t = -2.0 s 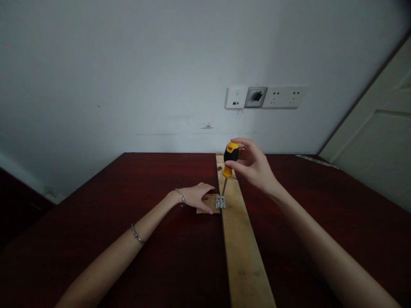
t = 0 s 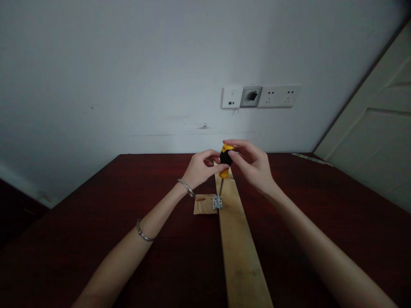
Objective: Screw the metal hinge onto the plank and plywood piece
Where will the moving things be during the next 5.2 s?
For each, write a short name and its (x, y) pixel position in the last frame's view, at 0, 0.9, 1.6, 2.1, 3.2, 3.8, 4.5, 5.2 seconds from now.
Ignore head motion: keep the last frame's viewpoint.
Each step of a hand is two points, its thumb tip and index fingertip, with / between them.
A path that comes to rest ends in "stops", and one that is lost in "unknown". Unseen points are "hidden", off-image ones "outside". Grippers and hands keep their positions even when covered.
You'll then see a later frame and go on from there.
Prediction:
left hand: (228, 167)/(224, 160) (219, 188)/(224, 165) (192, 180)/(189, 171) (202, 193)/(202, 176) (210, 219)/(212, 195) stops

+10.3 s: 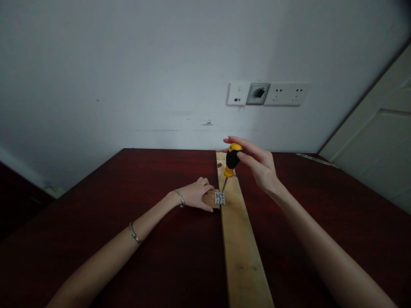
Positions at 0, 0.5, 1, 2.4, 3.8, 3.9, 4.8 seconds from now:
right hand: (236, 154)/(229, 140) (237, 153)/(228, 143) (236, 153)/(229, 143) (229, 159)/(226, 146) (233, 154)/(229, 139) (229, 157)/(229, 141) (234, 155)/(230, 138)

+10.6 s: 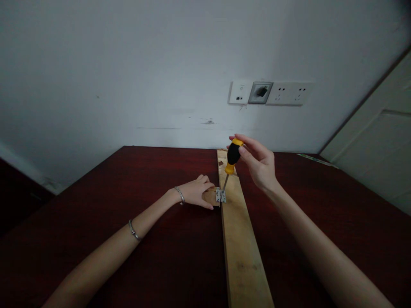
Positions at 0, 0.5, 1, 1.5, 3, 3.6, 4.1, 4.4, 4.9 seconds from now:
right hand: (239, 149)/(237, 137) (243, 147)/(235, 138) (239, 149)/(238, 136) (240, 151)/(238, 134) (242, 148)/(239, 140) (234, 151)/(237, 139) (242, 148)/(238, 138) (237, 150)/(238, 137) (231, 154)/(238, 142)

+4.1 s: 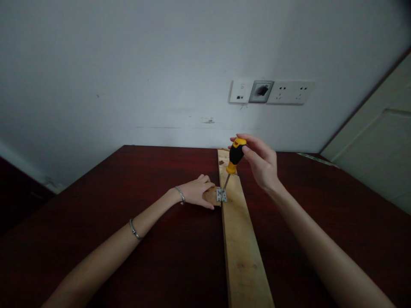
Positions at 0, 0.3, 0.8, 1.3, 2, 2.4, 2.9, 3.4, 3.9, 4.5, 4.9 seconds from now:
right hand: (243, 148)/(238, 137) (238, 149)/(238, 137) (231, 153)/(238, 141) (247, 146)/(238, 140) (243, 148)/(237, 137) (233, 152)/(238, 141) (243, 148)/(237, 137) (240, 148)/(237, 139) (235, 151)/(234, 139) (233, 152)/(235, 141) (242, 147)/(235, 139)

